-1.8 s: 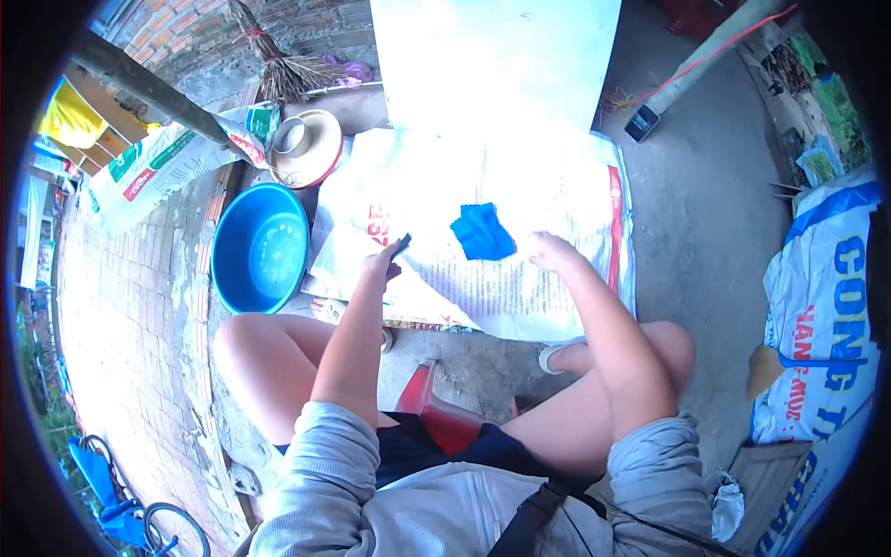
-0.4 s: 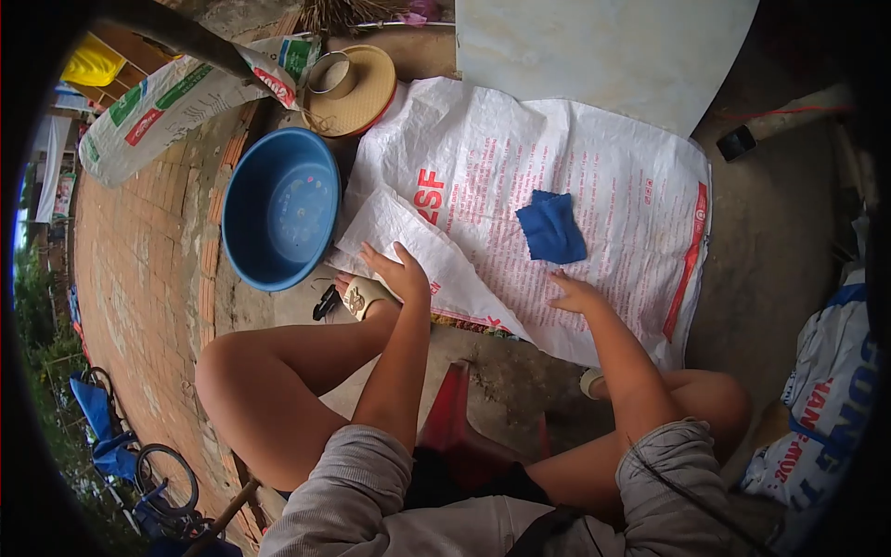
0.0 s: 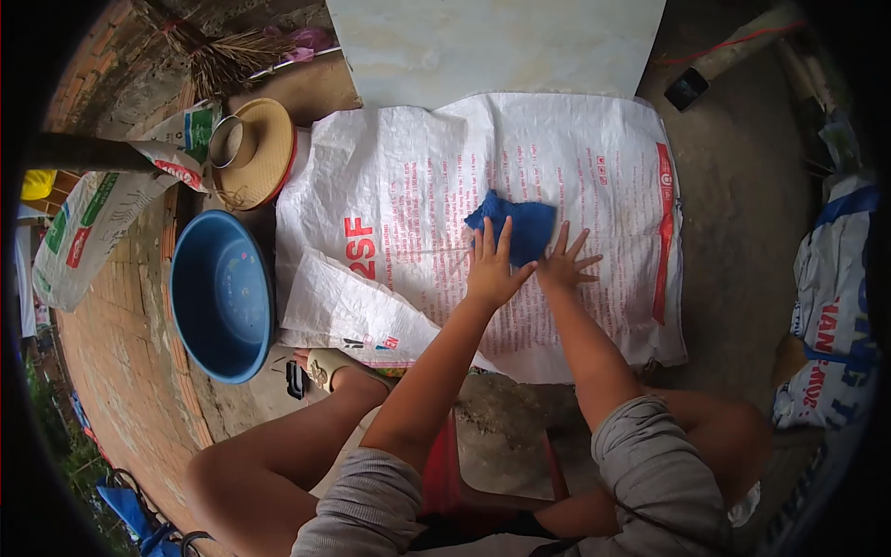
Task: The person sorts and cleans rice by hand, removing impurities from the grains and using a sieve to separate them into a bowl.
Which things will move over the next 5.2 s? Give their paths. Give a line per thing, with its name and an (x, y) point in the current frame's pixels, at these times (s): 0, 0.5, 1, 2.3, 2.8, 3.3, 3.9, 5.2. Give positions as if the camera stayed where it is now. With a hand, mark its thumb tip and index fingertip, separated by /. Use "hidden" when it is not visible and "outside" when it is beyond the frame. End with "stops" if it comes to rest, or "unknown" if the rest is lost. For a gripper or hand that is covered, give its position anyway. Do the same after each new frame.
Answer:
blue cloth: (512, 227) (476, 205) (455, 207) (457, 214) (493, 202) (531, 205) (513, 195) (558, 213)
left hand: (534, 266)/(505, 218) (480, 220)/(491, 191) (469, 223)/(475, 193) (443, 232)/(435, 201) (485, 233)/(486, 192) (425, 218)/(410, 198) unknown

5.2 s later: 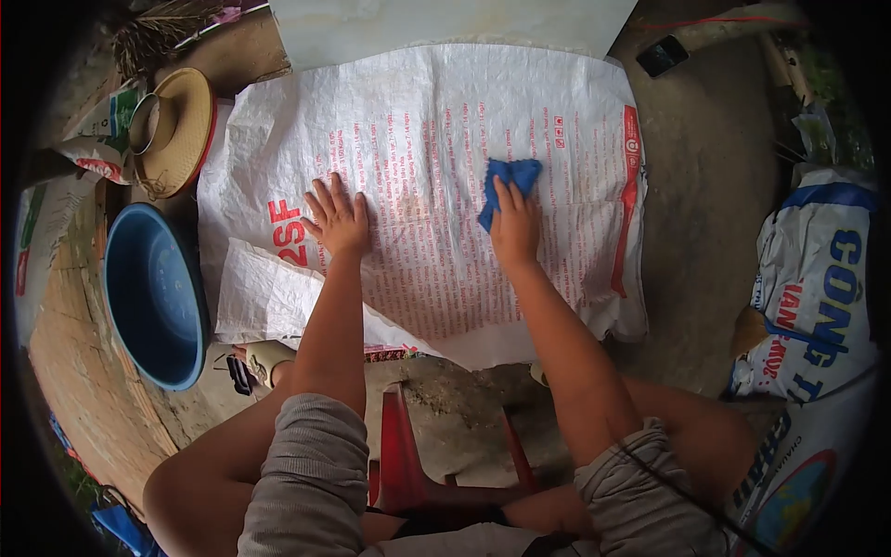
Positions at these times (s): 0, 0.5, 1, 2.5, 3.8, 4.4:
blue cloth: (508, 187) (574, 251) (574, 251) (588, 267) outside outside
white printed woven sacks: (425, 209) (414, 214) (404, 224) (420, 206) (472, 201) (482, 209)
left hand: (358, 196)/(332, 175) (334, 292)/(316, 275) (294, 323)/(295, 369) (333, 272)/(313, 272) (434, 315)/(425, 286) (473, 367)/(493, 353)
right hand: (497, 213)/(497, 184) (438, 333)/(436, 296) (434, 353)/(424, 315) (540, 259)/(559, 248) (408, 251)/(453, 180) (595, 244)/(530, 226)

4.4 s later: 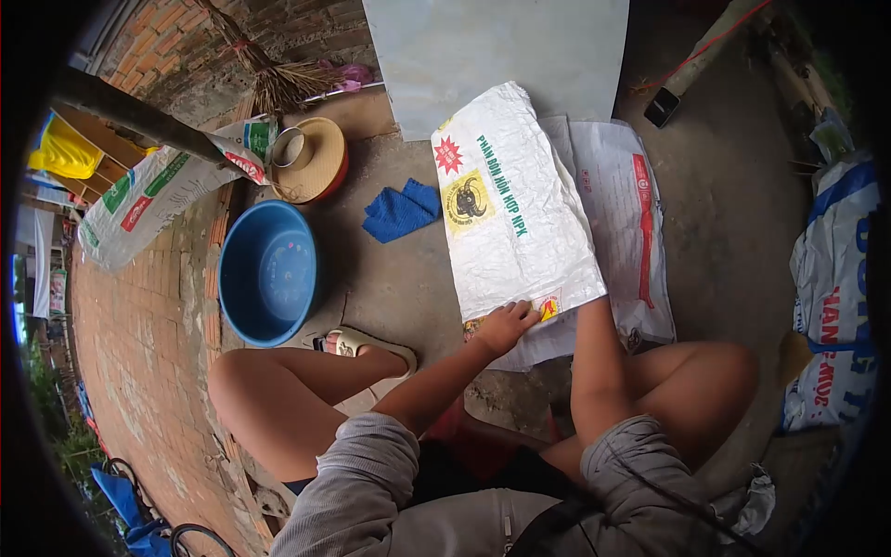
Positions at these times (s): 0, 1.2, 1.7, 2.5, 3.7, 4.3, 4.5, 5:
white printed woven sacks: (529, 223) (458, 222) (431, 227) (505, 228) (531, 262) (467, 219) (450, 220) (445, 211)
left hand: (521, 325)/(535, 313) (459, 187)/(461, 165) (411, 187)/(415, 145) (512, 209)/(496, 188) (494, 254)/(523, 227) (446, 195)/(442, 180) (423, 196)/(430, 193) (422, 201)/(405, 172)
right hand: (588, 217)/(553, 218) (459, 258)/(465, 213) (565, 174)/(551, 195) (516, 173)/(498, 184) (599, 247)/(529, 181) (474, 222)/(521, 182) (445, 281)/(489, 237) (439, 288)/(485, 238)

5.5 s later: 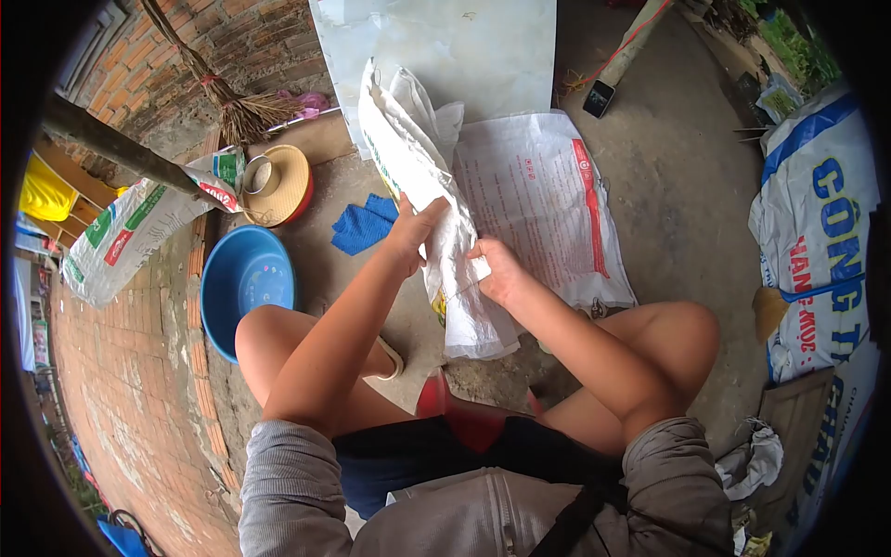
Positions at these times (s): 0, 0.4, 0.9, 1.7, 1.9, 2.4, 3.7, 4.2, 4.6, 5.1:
white printed woven sacks: (443, 230) (439, 237) (438, 235) (438, 230) (443, 232) (449, 231) (472, 211) (419, 225) (437, 229) (434, 225)
left hand: (445, 196)/(416, 192) (435, 238)/(409, 195) (434, 250)/(405, 202) (440, 208)/(432, 204) (444, 215)/(439, 201) (451, 244)/(426, 208) (467, 177)/(467, 169) (416, 199)/(402, 162) (455, 215)/(431, 181) (410, 164)/(396, 163)
right hand: (468, 251)/(450, 237) (453, 282)/(440, 273) (427, 206)/(446, 218) (440, 188)/(420, 200) (441, 186)/(428, 199) (429, 201)/(457, 193) (481, 160)/(479, 167) (425, 153)/(428, 172) (436, 170)/(451, 190) (446, 156)/(444, 168)

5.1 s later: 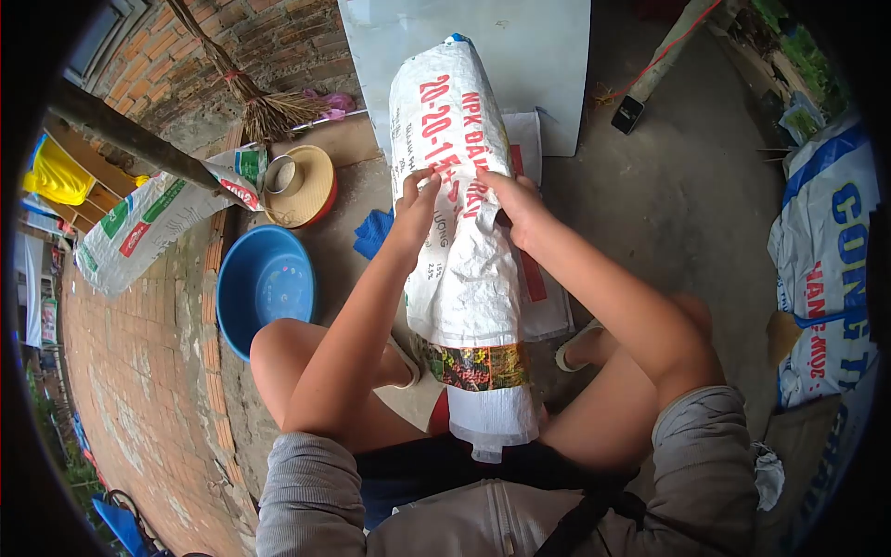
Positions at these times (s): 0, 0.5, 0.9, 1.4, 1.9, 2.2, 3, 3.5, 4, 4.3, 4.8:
white printed woven sacks: (465, 244) (463, 232) (492, 244) (471, 231) (464, 240) (478, 230) (490, 219) (478, 214) (453, 218) (467, 209) (493, 194)
left hand: (443, 180)/(427, 176) (395, 146)/(455, 143) (452, 161)/(469, 169) (476, 189)/(441, 164) (475, 152)/(443, 146) (442, 135)/(440, 140) (465, 159)/(473, 161) (446, 158)/(449, 156) (442, 148)/(442, 149) (407, 147)/(419, 147) (460, 161)/(457, 143)
right hand: (481, 173)/(477, 184) (479, 159)/(461, 163) (497, 148)/(495, 165) (472, 178)/(489, 166) (516, 161)/(501, 164) (521, 154)/(499, 157) (513, 150)/(529, 145) (493, 165)/(502, 156) (489, 189)/(490, 182) (505, 181)/(499, 172) (523, 165)/(516, 151)

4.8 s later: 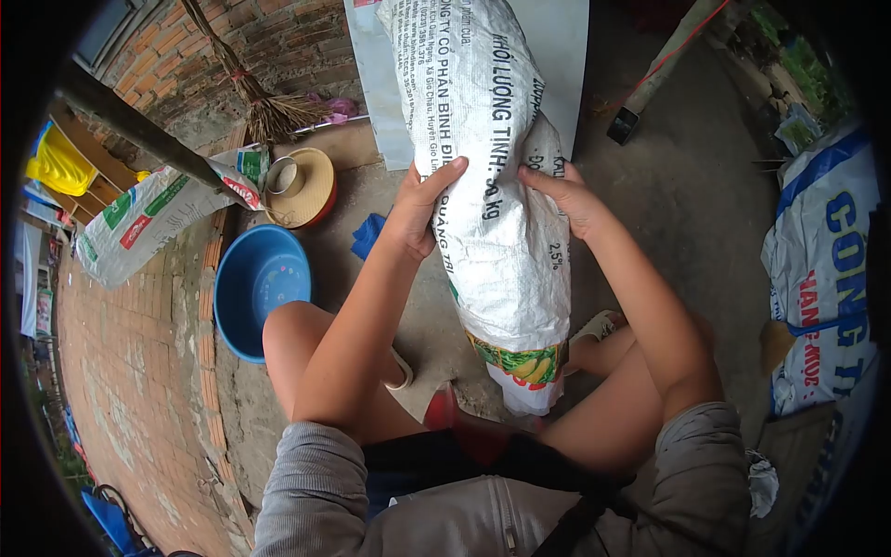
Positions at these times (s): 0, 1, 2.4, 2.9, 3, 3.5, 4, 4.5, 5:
white printed woven sacks: (494, 195) (460, 167) (503, 212) (532, 164) (538, 154) (500, 191) (439, 199) (451, 184) (491, 212)
left hand: (465, 162)/(462, 146) (452, 155)/(410, 131) (428, 140)/(485, 142) (551, 229)/(504, 144) (554, 245)/(494, 153) (476, 183)/(467, 153) (372, 168)/(416, 156) (376, 159)/(407, 150) (454, 166)/(450, 160)
right hand: (523, 168)/(516, 156) (519, 188)/(492, 152) (542, 158)/(521, 156) (518, 191)/(500, 203) (515, 196)/(498, 208) (533, 181)/(523, 183) (533, 187)/(507, 217) (585, 139)/(583, 151) (547, 178)/(547, 163)

